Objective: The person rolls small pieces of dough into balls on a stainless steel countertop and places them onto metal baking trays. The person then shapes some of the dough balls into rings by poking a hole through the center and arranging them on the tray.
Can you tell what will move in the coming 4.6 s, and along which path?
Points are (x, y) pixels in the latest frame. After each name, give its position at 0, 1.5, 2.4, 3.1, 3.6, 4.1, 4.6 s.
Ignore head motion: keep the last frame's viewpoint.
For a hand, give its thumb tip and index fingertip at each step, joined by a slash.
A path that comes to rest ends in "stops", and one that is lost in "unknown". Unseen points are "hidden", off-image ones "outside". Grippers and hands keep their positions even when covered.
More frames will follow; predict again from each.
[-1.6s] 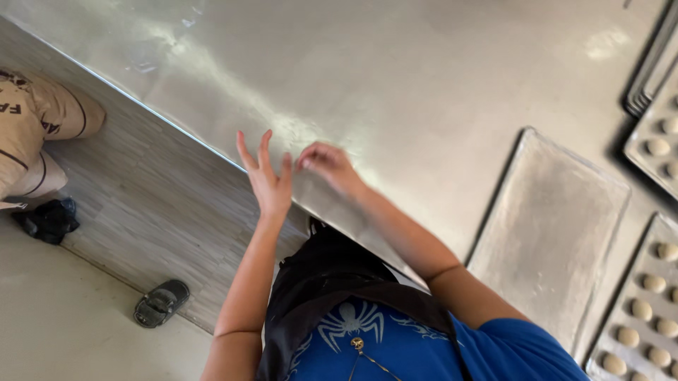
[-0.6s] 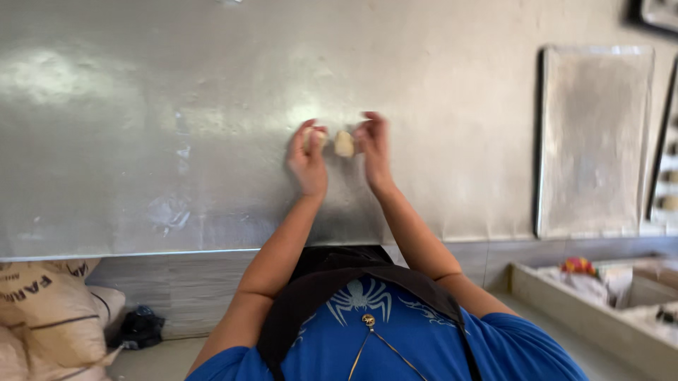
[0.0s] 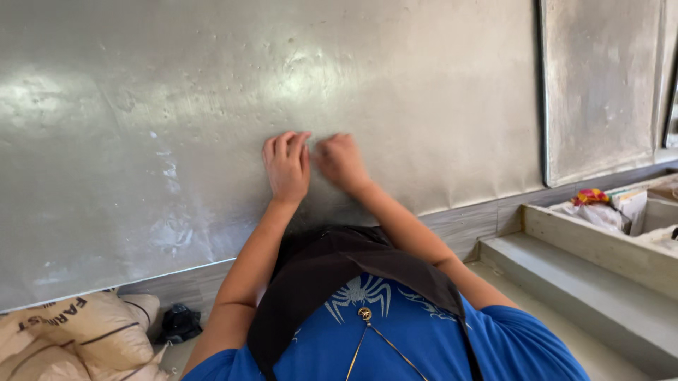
left hand: (303, 152)/(304, 138) (298, 133)/(292, 107) (312, 52)/(314, 30) (292, 42)/(293, 25) (301, 83)/(300, 77) (302, 107)/(302, 91) (293, 81)/(292, 63)
right hand: (321, 156)/(321, 152) (346, 120)/(345, 106) (334, 71)/(335, 53) (342, 60)/(346, 39) (324, 84)/(322, 70) (344, 113)/(342, 108) (363, 112)/(370, 97)

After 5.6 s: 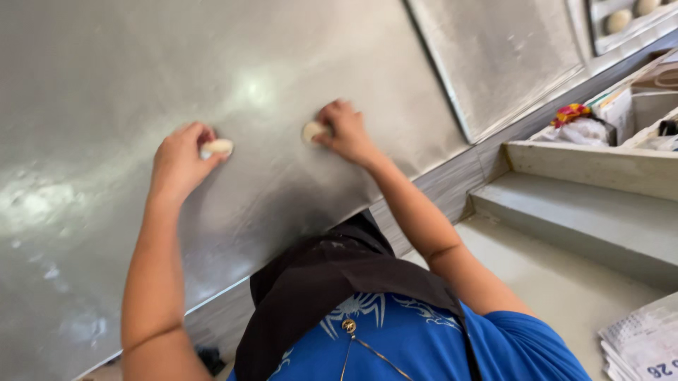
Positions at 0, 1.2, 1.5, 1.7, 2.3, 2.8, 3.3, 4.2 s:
small dough piece: (218, 147) outside outside stops
small dough piece: (314, 131) outside outside stops
small dough piece: hidden hidden hidden hidden (152, 129) (304, 176) (316, 168) hidden
small dough piece: outside outside outside outside (151, 139) (254, 150) (146, 155) (146, 155)
left hand: (226, 153)/(213, 138) outside (245, 70)/(214, 59) (143, 128)/(99, 127) (218, 141)/(170, 113) (262, 134)/(255, 126) (259, 176)/(252, 163) (278, 161)/(275, 143)
right hand: (317, 138)/(322, 122) outside (274, 56)/(268, 43) (180, 83)/(132, 71) (219, 127)/(202, 105) (316, 148)/(315, 132) (310, 151)/(308, 139) (311, 144)/(303, 131)

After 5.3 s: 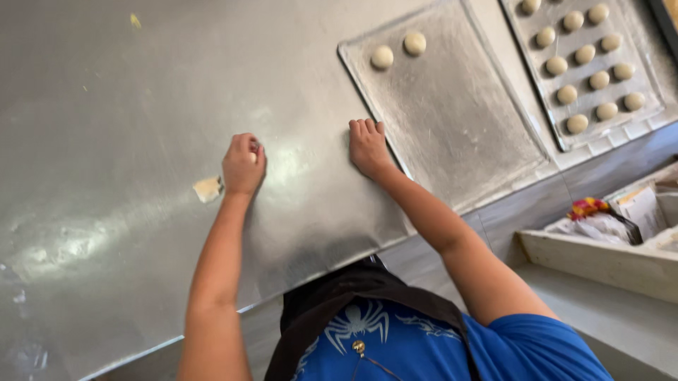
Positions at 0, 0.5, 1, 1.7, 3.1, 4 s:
small dough piece: (253, 157) hidden hidden hidden hidden (276, 170)
left hand: (261, 149)/(252, 139) (292, 133)/(291, 129) (312, 185)/(310, 175) (312, 157)/(312, 150) (291, 137)/(286, 129) (283, 177)/(277, 150)
right hand: (356, 139)/(352, 127) (334, 139)/(330, 125) (317, 184)/(312, 169) (325, 158)/(322, 150) (318, 135)/(319, 126) (343, 166)/(338, 142)

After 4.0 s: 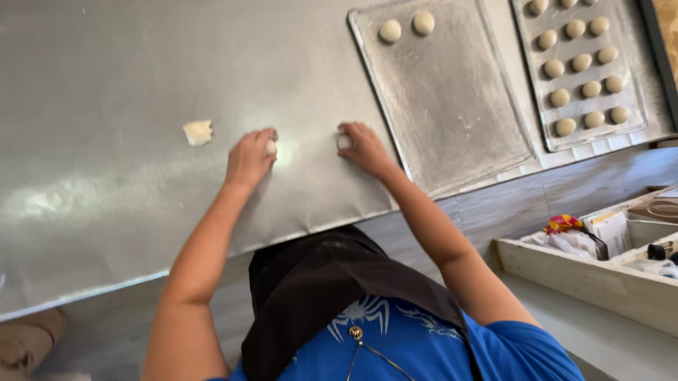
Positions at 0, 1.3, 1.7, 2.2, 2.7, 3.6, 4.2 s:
small dough piece: (270, 147) (307, 131) (429, 96) (402, 105) (420, 96) (389, 98) (389, 98)
small dough piece: (343, 141) (442, 61) (448, 25) (461, 35) stops
left hand: (277, 155)/(274, 127) (299, 134)/(284, 121) (405, 109)/(384, 86) (381, 118)/(358, 103) (269, 183)/(258, 175) (245, 187)/(234, 175) (239, 184)/(231, 175)
right hand: (340, 154)/(339, 128) (441, 62)/(454, 55) (451, 20)/(468, 11) (386, 108)/(391, 85) (369, 91)/(377, 82) (278, 165)/(278, 145) (282, 170)/(284, 159)

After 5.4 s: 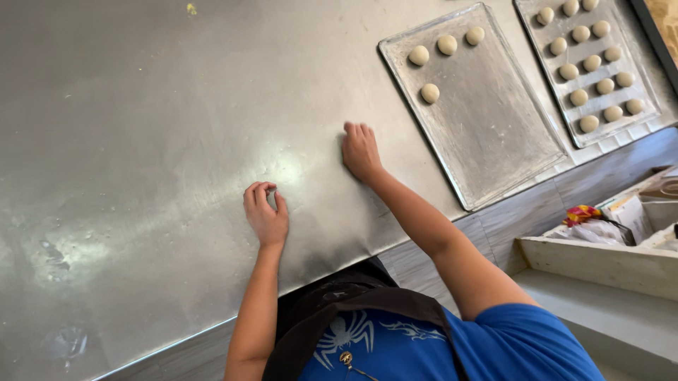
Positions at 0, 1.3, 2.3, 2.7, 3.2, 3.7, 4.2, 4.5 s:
left hand: (277, 194)/(273, 188) (275, 189)/(272, 184) (273, 185)/(272, 180) (273, 189)/(271, 183) (268, 183)/(267, 178) (267, 182)/(266, 179) (268, 183)/(267, 179) (269, 176)/(267, 173)
right hand: (346, 138)/(344, 129) (313, 132)/(311, 120) (348, 142)/(346, 134) (311, 132)/(307, 120) (315, 172)/(313, 163) (340, 138)/(341, 133) (318, 138)/(316, 130) (332, 174)/(328, 167)

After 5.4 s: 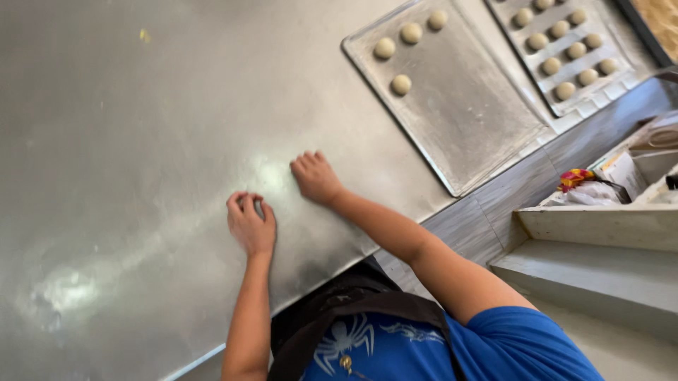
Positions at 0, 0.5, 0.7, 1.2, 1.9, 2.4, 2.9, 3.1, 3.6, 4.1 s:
left hand: (263, 204)/(258, 200) (267, 203)/(263, 200) (273, 213)/(269, 211) (271, 214)/(266, 211) (259, 211)/(254, 208) (259, 206)/(253, 203) (262, 204)/(255, 202) (262, 202)/(255, 200) (261, 199)/(254, 197) (254, 192)/(249, 192)
right hand: (299, 176)/(295, 171) (318, 170)/(321, 168) (302, 178)/(304, 177) (319, 180)/(318, 178) (324, 179)/(316, 169) (315, 152)/(312, 142) (302, 170)/(301, 165) (319, 160)/(319, 155) (305, 163)/(302, 158) (317, 169)/(316, 158)

